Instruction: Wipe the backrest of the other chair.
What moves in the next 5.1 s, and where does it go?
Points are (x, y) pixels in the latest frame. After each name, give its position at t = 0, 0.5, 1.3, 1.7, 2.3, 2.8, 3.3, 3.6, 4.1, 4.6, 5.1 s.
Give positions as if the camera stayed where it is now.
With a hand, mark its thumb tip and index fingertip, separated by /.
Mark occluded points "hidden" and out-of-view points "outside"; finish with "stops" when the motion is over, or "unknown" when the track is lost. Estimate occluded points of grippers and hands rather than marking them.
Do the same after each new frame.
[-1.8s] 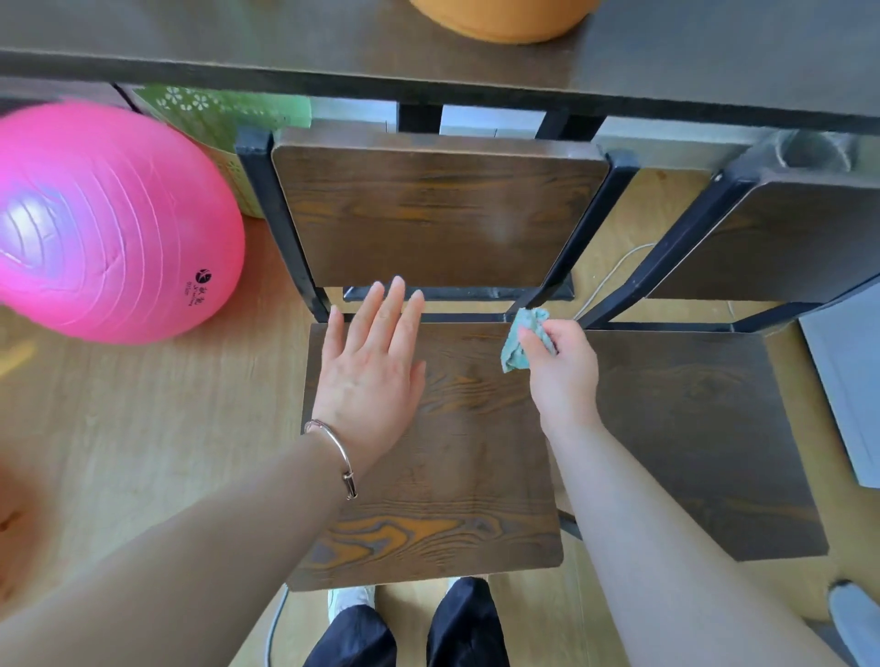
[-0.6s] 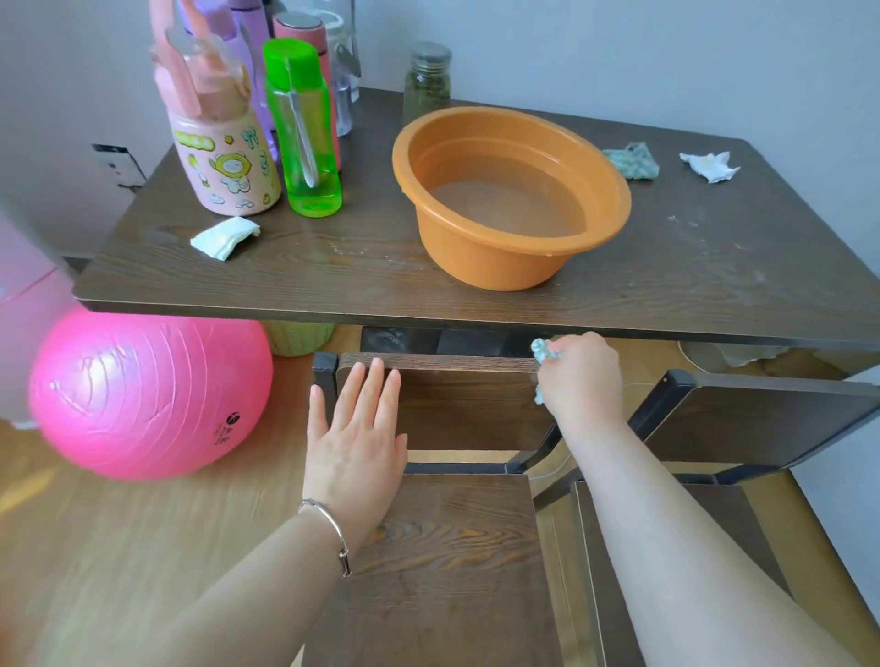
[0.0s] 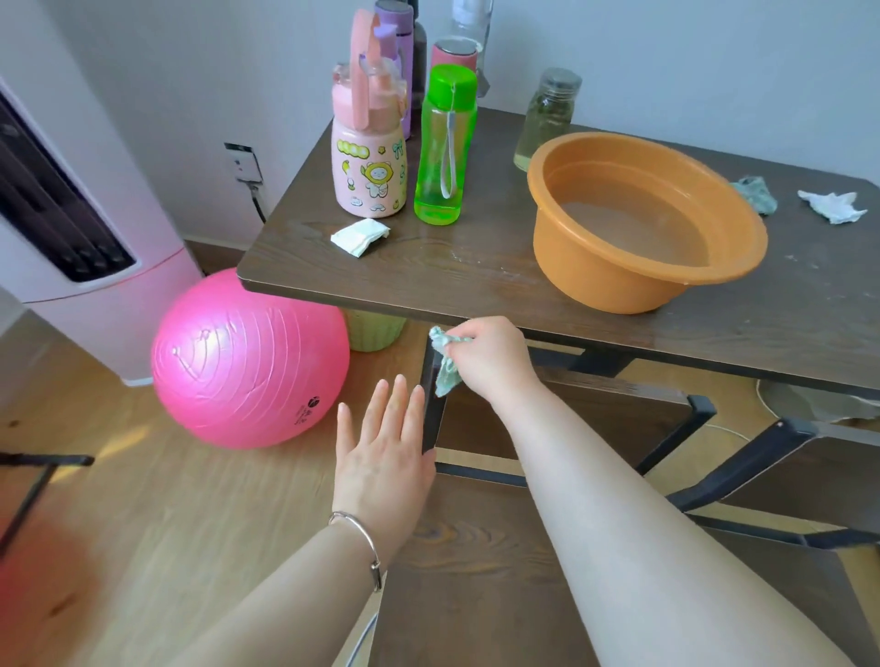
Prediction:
small light blue cleaning cloth: (445, 358) (446, 353) (635, 389) (432, 361) (536, 377) (569, 365) (699, 404) (711, 430) (661, 458) (522, 438) (553, 494)
left hand: (427, 453)/(410, 391) (424, 456)/(408, 395) (478, 462)/(474, 400) (416, 451)/(400, 392) (423, 451)/(406, 391) (480, 451)/(469, 390) (517, 437)/(508, 377) (530, 419)/(516, 366) (526, 453)/(517, 398) (455, 518)/(430, 471) (463, 543)/(442, 498)
right hand: (455, 341)/(449, 336) (447, 363)/(457, 339) (643, 386)/(651, 366) (442, 348)/(431, 340) (528, 355)/(535, 351) (577, 360)/(581, 357) (704, 380)/(706, 381) (725, 405)/(724, 402) (685, 447)/(684, 443) (530, 439)/(530, 434) (561, 495)/(558, 486)

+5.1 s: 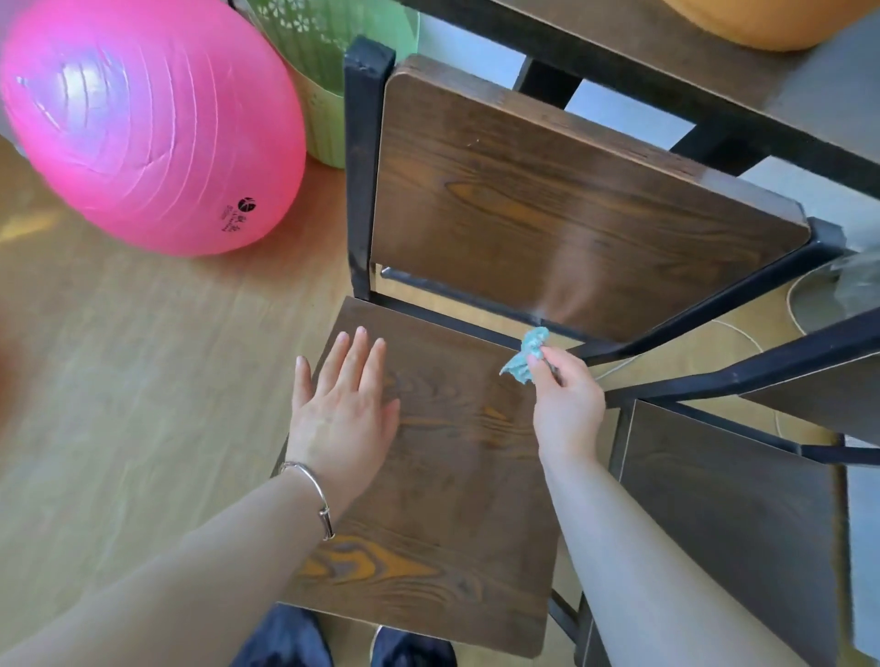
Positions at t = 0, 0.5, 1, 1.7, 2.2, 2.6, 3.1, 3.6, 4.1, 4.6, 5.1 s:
small light blue cleaning cloth: (527, 355) (529, 341) (524, 337) (502, 336) (436, 316) (382, 299) (418, 342) (466, 332) (347, 307) (316, 412) (360, 378)
left hand: (391, 393)/(372, 334) (432, 394)/(420, 339) (448, 386)/(441, 337) (424, 393)/(416, 343) (379, 385)/(365, 338) (366, 378)/(349, 330) (375, 393)/(363, 344) (360, 393)/(345, 345) (298, 395)/(278, 342) (267, 414)/(250, 359) (271, 417)/(257, 365)
right hand: (538, 357)/(537, 347) (542, 351)/(539, 340) (541, 340)/(535, 334) (512, 332)/(510, 332) (385, 301)/(385, 300) (382, 292)/(377, 296) (432, 341)/(430, 350) (468, 334)/(472, 327) (358, 323)/(348, 303) (332, 417)/(318, 406) (360, 393)/(360, 391)

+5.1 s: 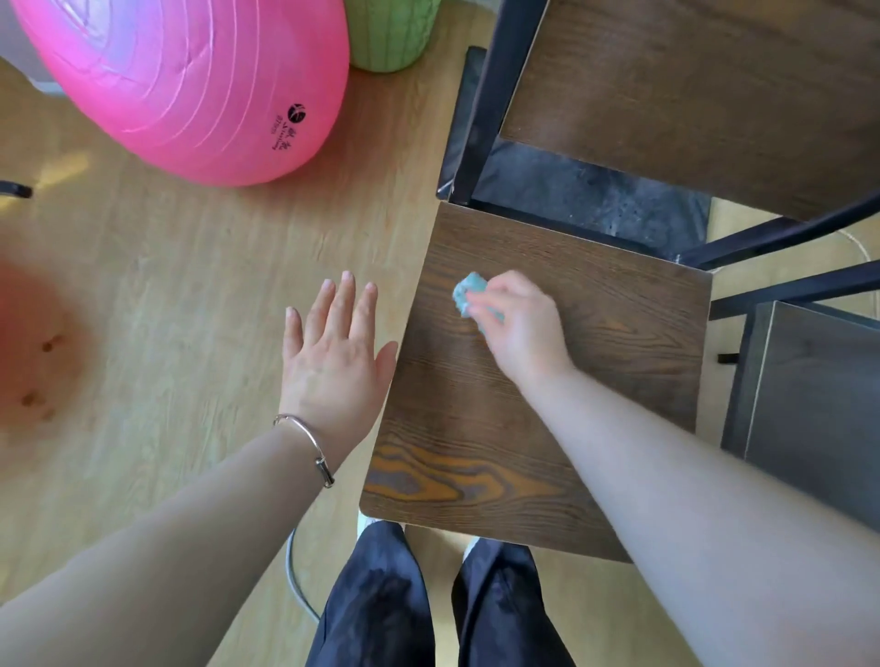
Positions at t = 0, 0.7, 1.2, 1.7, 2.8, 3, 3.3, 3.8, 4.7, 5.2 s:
small light blue cleaning cloth: (469, 292) (613, 251) (510, 413) (661, 280) (631, 314) (537, 392) (484, 448) (445, 294) (570, 357) (596, 473)
left hand: (387, 336)/(362, 280) (443, 319)/(416, 266) (474, 322)/(447, 271) (523, 325)/(495, 274) (510, 373)/(488, 318) (474, 384)/(450, 328) (411, 398)/(387, 340) (381, 392)/(355, 335) (436, 401)/(418, 342) (450, 416)/(436, 358)
right hand: (471, 309)/(468, 307) (617, 248)/(620, 243) (510, 426)/(512, 421) (667, 277)/(669, 260) (648, 315)/(639, 302) (554, 402)/(543, 391) (500, 449)/(484, 444) (462, 297)/(443, 287) (587, 373)/(574, 359) (613, 482)/(600, 457)

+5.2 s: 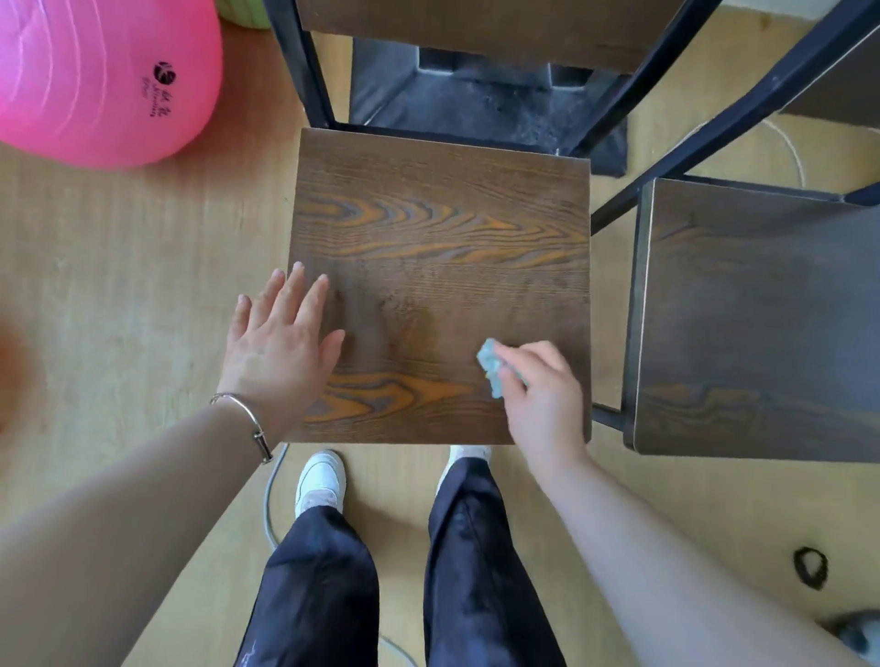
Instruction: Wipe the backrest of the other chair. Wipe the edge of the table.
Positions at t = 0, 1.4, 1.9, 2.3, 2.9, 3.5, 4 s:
small light blue cleaning cloth: (491, 364) (359, 414) (211, 467) (283, 391) hidden hidden hidden
left hand: (334, 330)/(314, 278) (217, 399)/(205, 339) (99, 418)/(76, 347) unknown
right hand: (508, 370)/(493, 350) (364, 421)/(361, 402) (227, 465)/(221, 445) (288, 392)/(311, 326) unknown

